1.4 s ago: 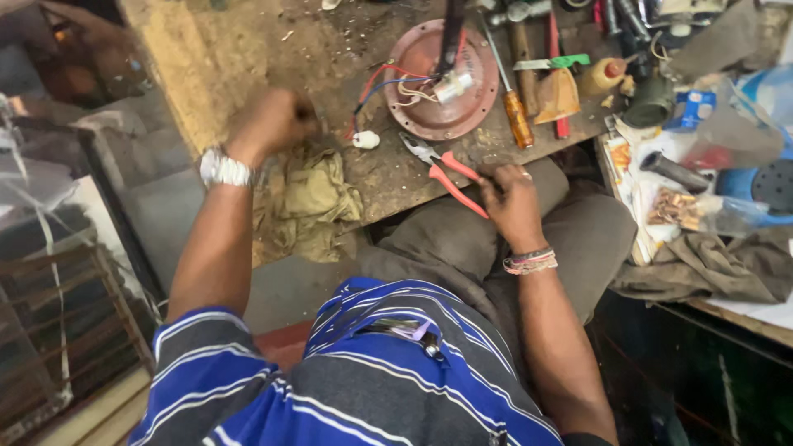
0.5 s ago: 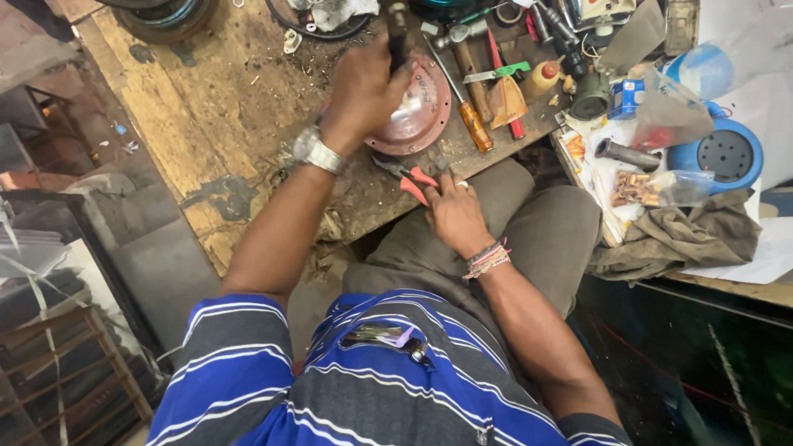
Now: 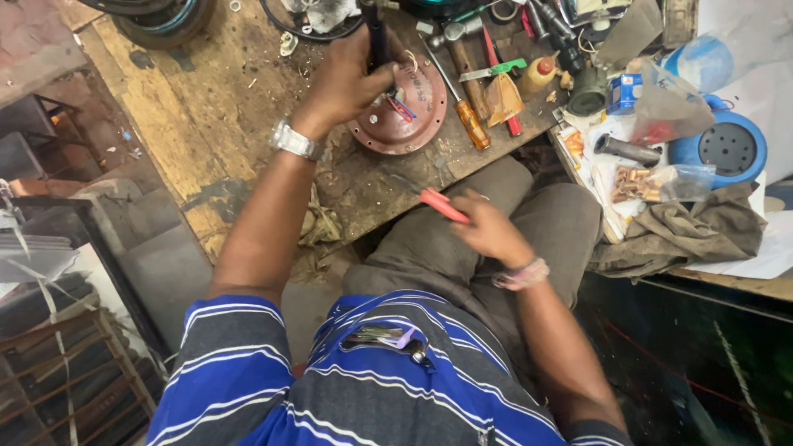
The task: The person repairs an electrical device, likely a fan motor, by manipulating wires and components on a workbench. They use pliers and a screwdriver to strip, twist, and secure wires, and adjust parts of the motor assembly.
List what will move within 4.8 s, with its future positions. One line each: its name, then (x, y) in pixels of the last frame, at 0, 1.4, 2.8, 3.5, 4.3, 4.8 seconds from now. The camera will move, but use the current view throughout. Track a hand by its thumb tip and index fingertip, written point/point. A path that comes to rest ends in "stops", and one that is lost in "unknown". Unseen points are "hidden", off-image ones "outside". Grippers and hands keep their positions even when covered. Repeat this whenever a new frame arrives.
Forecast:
red-handled combination pliers: (431, 198) (454, 107) (453, 173) (450, 171) (451, 187) (451, 187)
red and blue wires with white connector: (400, 110) (401, 108) hidden (388, 126) (448, 190) (468, 133)
left hand: (394, 69)/(389, 47) (378, 94)/(388, 78) (376, 111)/(376, 76) (400, 151)/(381, 116) (421, 64)/(393, 24) (422, 14)/(415, 45)
right hand: (453, 229)/(446, 207) (484, 143)/(469, 115) (470, 212)/(458, 177) (459, 209)/(457, 173) (414, 98)/(413, 99) (428, 59)/(433, 65)

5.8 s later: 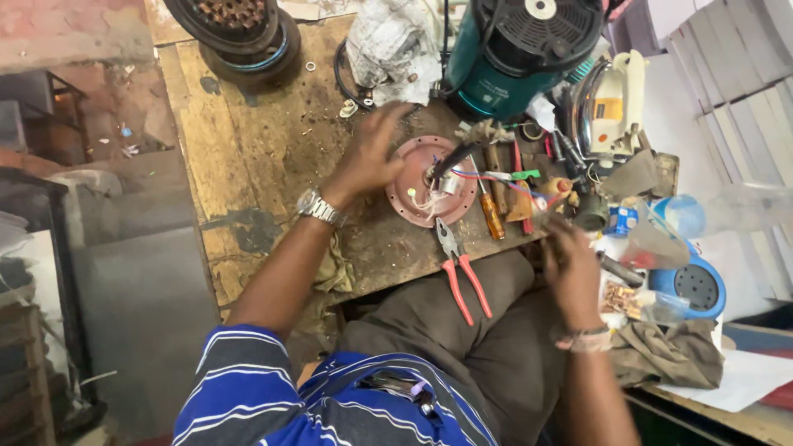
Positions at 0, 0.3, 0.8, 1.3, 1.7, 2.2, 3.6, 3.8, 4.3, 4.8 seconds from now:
crumpled newspaper: (394, 52) (394, 52) (394, 52) (394, 52) (394, 52) (394, 52) (412, 55) (419, 48) (365, 50) (358, 88)
left hand: (410, 158)/(407, 104) (382, 164)/(379, 130) (394, 205)/(398, 183) (368, 268)/(365, 233) (372, 232)/(372, 210) (392, 242)/(386, 208) (400, 76)/(386, 23) (401, 72)/(374, 3) (328, 41)/(326, 32) (350, 65)/(340, 36)
right hand: (545, 243)/(548, 226) (545, 263)/(547, 251) (534, 253)/(533, 242) (547, 263)/(545, 249) (543, 261)/(547, 251) (523, 258)/(526, 249) (584, 272)/(581, 249) (583, 263)/(583, 244) (565, 259)/(571, 245) (563, 259)/(563, 248)

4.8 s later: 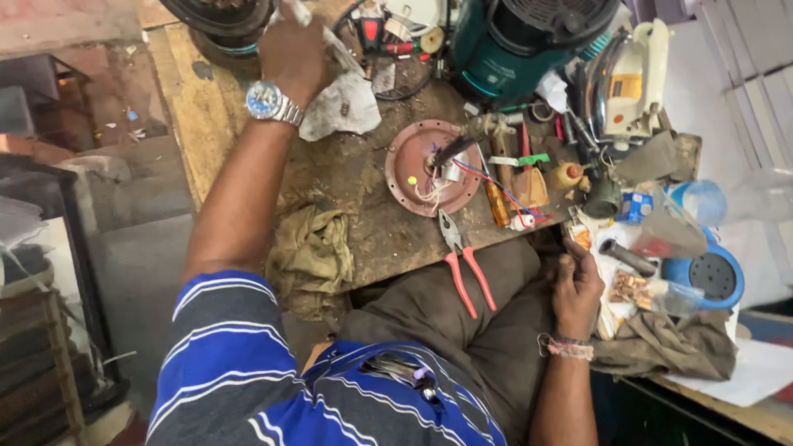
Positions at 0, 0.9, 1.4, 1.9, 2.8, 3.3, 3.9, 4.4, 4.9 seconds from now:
crumpled newspaper: (337, 93) (296, 84) stops
thin red-handled screwdriver: (399, 48) (399, 48) (399, 46) (297, 83) (333, 224) stops
teal and black mixer base: (527, 43) (527, 43) (527, 43) (527, 43) (510, 55) (481, 44) (468, 41) (475, 41) outside
white paper scrap: (553, 89) (553, 89) (553, 89) (553, 89) (553, 89) (553, 89) (553, 89) (543, 71) hidden
left hand: (334, 63)/(321, 33) (387, 47)/(387, 41) (378, 48)/(374, 34) (298, 137)/(293, 119) (484, 55)/(454, 37) (432, 56)/(430, 24) (437, 68)/outside (471, 46)/outside (473, 24)/outside
right hand: (565, 257)/(565, 244) (554, 255)/(554, 249) (555, 254)/(555, 248) (555, 255)/(556, 248) (555, 245)/(558, 240) (554, 244)/(557, 238) (546, 243)/(550, 237) (576, 105)/(579, 94) (508, 48)/(514, 55)

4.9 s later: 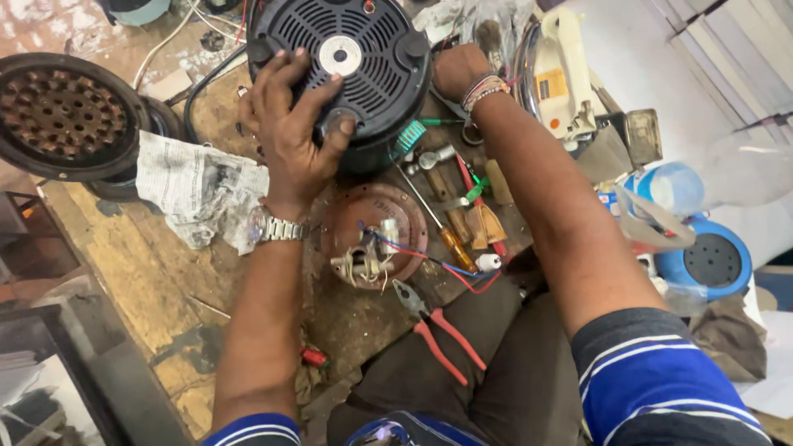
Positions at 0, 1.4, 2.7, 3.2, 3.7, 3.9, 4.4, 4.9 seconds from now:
red-handled combination pliers: (429, 322) (429, 322) (421, 307) (459, 327) (454, 320) stops
teal and black mixer base: (343, 81) (349, 150) (357, 168) stops
blue-handled long-nose pliers: hidden (611, 192) (332, 327) (353, 322) (350, 311) (320, 294) (352, 297) (355, 292)
left hand: (355, 119)/(338, 80) (268, 183)/(248, 160) (359, 331)/(333, 321) (358, 331)/(353, 319) (360, 329)/(351, 320) (338, 310)/(326, 303) (365, 319)/(354, 312) (368, 315)/(357, 308)
right hand: (438, 71)/(447, 75) (646, 227)/(664, 231) (428, 353)/(439, 320) (468, 362)/(466, 349) (464, 356)/(456, 342) stops

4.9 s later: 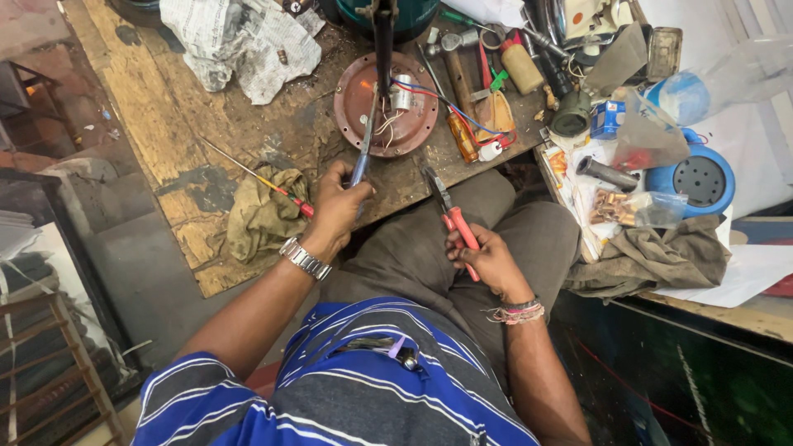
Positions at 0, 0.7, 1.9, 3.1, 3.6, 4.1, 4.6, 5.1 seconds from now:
red-handled combination pliers: (452, 214) (452, 215) (451, 154) (444, 117) (440, 117) (443, 107) stops
blue-handled long-nose pliers: (362, 162) (360, 159) (352, 139) (356, 143) (348, 164) (298, 122) (310, 87) (333, 140)
left hand: (372, 188)/(361, 179) (366, 185)/(359, 176) (362, 156)/(347, 159) (367, 167)/(350, 166) (348, 194)/(336, 197) (283, 149)/(284, 139) (282, 102)/(295, 95) (324, 169)/(328, 162)
right hand: (456, 252)/(450, 239) (456, 253)/(450, 238) (472, 194)/(461, 162) (464, 150)/(452, 117) (470, 155)/(447, 115) (473, 140)/(452, 104) stops

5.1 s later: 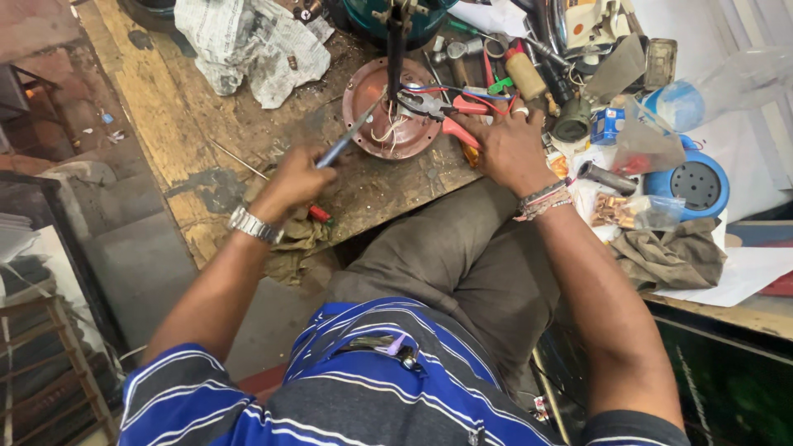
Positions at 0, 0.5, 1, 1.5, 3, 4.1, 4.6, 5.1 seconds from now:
red-handled combination pliers: (452, 115) (450, 115) (452, 118) (450, 127) (444, 123) (442, 123) (440, 125) (436, 127)
blue-handled long-nose pliers: (339, 145) (351, 149) (359, 141) stops
left hand: (330, 173)/(334, 167) (350, 180)/(359, 170) (357, 169)/(365, 166) (365, 166)/(361, 167) (372, 158)/(363, 166) (374, 154)/(367, 163) stops
right hand: (478, 146)/(456, 113) (471, 150)/(454, 114) (474, 156)/(458, 119) (470, 153)/(460, 126) (465, 167)/(450, 128) (460, 155)/(448, 124) (453, 151)/(449, 126) (449, 147)/(446, 123)

